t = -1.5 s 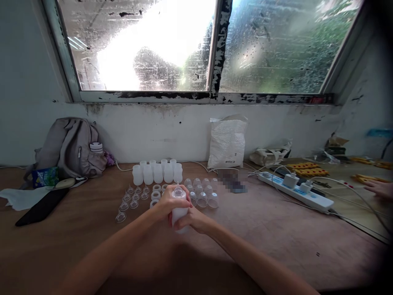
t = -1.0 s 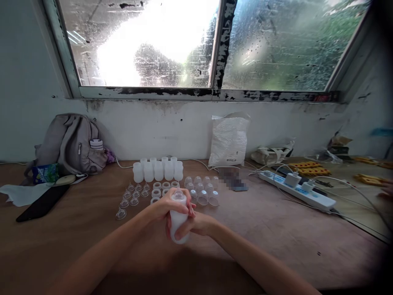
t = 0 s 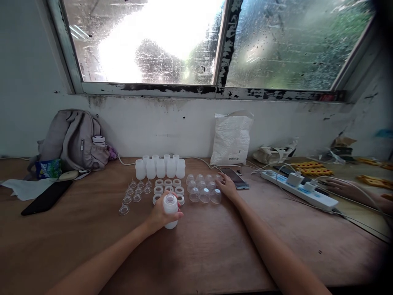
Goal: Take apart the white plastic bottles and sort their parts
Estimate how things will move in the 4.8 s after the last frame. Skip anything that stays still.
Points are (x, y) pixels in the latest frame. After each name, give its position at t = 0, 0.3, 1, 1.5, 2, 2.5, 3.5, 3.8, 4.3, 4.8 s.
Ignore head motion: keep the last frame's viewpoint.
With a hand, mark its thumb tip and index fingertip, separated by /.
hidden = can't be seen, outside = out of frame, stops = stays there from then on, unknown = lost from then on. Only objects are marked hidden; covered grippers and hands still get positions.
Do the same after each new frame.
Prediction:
white plastic bottle: (171, 216) (171, 216) (170, 213) (171, 214) (174, 203) (176, 210) (168, 218) stops
bottle collar with clear nipple: (170, 201) (170, 201) (173, 198) (171, 199) (184, 195) (190, 207) (186, 217) stops
clear dome cap: (219, 179) (218, 170) (166, 195) (165, 196) (188, 191) (195, 205) (190, 216) (188, 216) (188, 213) (189, 213)
left hand: (183, 215)/(177, 199) (182, 213)/(175, 196) (182, 214)/(174, 192) (182, 214)/(175, 192) (178, 216)/(175, 198) (179, 221)/(180, 199) (165, 198)/(170, 208) (166, 201)/(170, 212) stops
right hand: (217, 180)/(217, 174) (216, 172)/(220, 165) (173, 201)/(170, 187) (172, 202)/(168, 190) (190, 194)/(190, 190) (192, 184)/(188, 199) (186, 198)/(184, 209) (183, 201)/(183, 212) stops

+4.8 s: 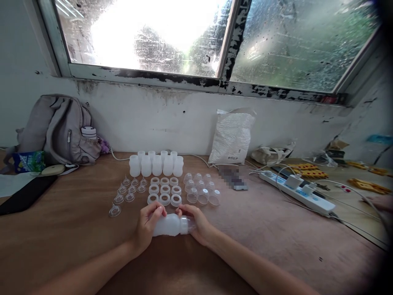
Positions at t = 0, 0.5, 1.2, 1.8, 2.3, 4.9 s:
white plastic bottle: (166, 225) (163, 220) (176, 227) (176, 221) (171, 218) (183, 159)
bottle collar with clear nipple: (184, 225) (181, 225) (190, 216) (187, 209) (181, 201) (184, 152)
clear dome cap: (191, 225) (188, 227) (195, 210) (191, 204) (185, 195) (184, 149)
left hand: (162, 207)/(164, 219) (157, 196)/(160, 205) (185, 234)/(180, 209) (181, 227)/(181, 204) (179, 218)/(173, 204) (172, 222)/(177, 201)
right hand: (182, 204)/(182, 215) (179, 212)/(179, 215) (193, 190)/(189, 202) (187, 197)/(186, 202) (174, 209)/(173, 202) (186, 170)/(185, 161)

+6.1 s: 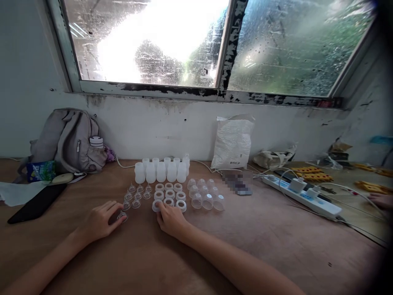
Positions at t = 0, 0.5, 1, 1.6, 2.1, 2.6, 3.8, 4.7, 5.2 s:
clear silicone nipple: (122, 216) (161, 213) (169, 214) (171, 215) (171, 210) (170, 213) (169, 214) (170, 218) (173, 214)
white screw collar ring: (157, 206) (166, 206) (170, 210) (171, 214) (172, 209) (170, 212) (169, 213) (170, 219) (174, 213)
left hand: (122, 216)/(122, 211) (162, 221)/(160, 220) (173, 227)/(172, 219) (169, 226)/(174, 208) (170, 221)/(173, 203) (170, 220)/(172, 213) (169, 226)/(173, 207) (176, 228)/(176, 214) (171, 213)/(170, 210)
right hand: (160, 215)/(157, 207) (167, 213)/(167, 211) (171, 219)/(171, 212) (170, 223)/(167, 208) (171, 217)/(170, 203) (171, 218)/(170, 203) (169, 222)/(167, 209) (177, 215)/(175, 217) (180, 208)/(177, 205)

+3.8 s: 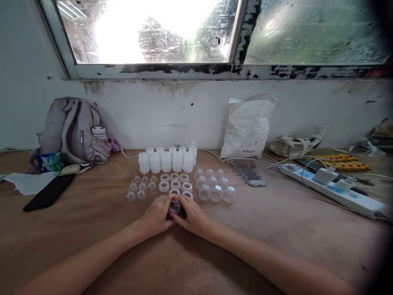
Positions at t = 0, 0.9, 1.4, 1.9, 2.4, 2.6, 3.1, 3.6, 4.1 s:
left hand: (174, 219)/(178, 201) (181, 223)/(181, 208) (175, 208)/(175, 205) (174, 214)/(176, 205) (175, 215)/(175, 211) (176, 212)/(176, 207) (175, 211)/(177, 207) (175, 211)/(177, 209) (176, 210)/(175, 206)
right hand: (174, 216)/(172, 203) (182, 210)/(181, 212) (185, 203)/(182, 200) (182, 215)/(177, 205) (182, 215)/(177, 210) (183, 213)/(177, 205) (181, 210)/(180, 211) stops

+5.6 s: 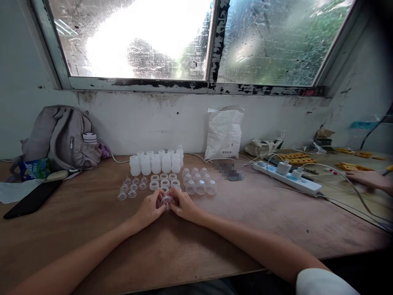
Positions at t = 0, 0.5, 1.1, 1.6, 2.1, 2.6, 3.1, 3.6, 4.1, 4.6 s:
clear silicone nipple: (167, 200) (165, 205) (164, 202) (166, 199) (165, 202) (165, 205) (165, 203) (164, 199) (175, 181) (172, 189)
white screw collar ring: (167, 201) (165, 206) (164, 203) (166, 201) (165, 204) (165, 208) (165, 206) (164, 202) (175, 185) (173, 192)
white plastic bottle: (171, 157) (171, 157) (171, 157) (171, 157) (171, 157) (171, 156) (173, 144) (178, 198) (173, 201) (175, 202)
left hand: (164, 203)/(166, 199) (163, 207)/(163, 205) (160, 205)/(162, 202) (167, 202)/(165, 193) (167, 205)/(167, 199) (168, 208)/(169, 203) (167, 206)/(169, 201) (165, 197)/(165, 195) (178, 181)/(180, 181) (173, 190)/(176, 185)
right hand: (171, 202)/(168, 197) (169, 212)/(164, 205) (169, 208)/(166, 204) (175, 208)/(168, 203) (178, 155)/(176, 154) (168, 151)/(169, 148) (179, 136)/(179, 137) (177, 194)/(178, 180) (169, 214)/(169, 196) (171, 215)/(168, 201)

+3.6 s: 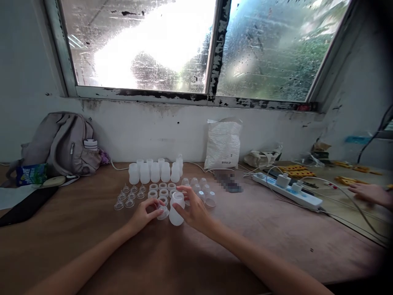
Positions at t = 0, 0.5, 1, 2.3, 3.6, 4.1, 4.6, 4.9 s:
clear silicone nipple: (162, 210) (174, 192) (171, 200) (173, 199) (186, 190) (181, 187) (183, 186) (176, 184)
white screw collar ring: (162, 213) (175, 196) (172, 203) (174, 203) (184, 194) (179, 191) (181, 190) (175, 187)
white plastic bottle: (177, 210) (172, 212) (174, 214) (174, 219) (173, 215) (169, 215) (170, 215) (165, 208)
left hand: (163, 208)/(164, 206) (178, 191)/(179, 191) (172, 200)/(175, 195) (174, 206)/(178, 195) (176, 210)/(181, 215) (168, 206)/(181, 213) (169, 208)/(182, 213) (165, 203)/(176, 214)
right hand: (177, 205)/(178, 191) (167, 226)/(168, 207) (169, 228)/(167, 212) (183, 213)/(179, 188) (186, 195)/(179, 190) (183, 196)/(175, 187) (187, 196)/(177, 188) (183, 196)/(170, 189)

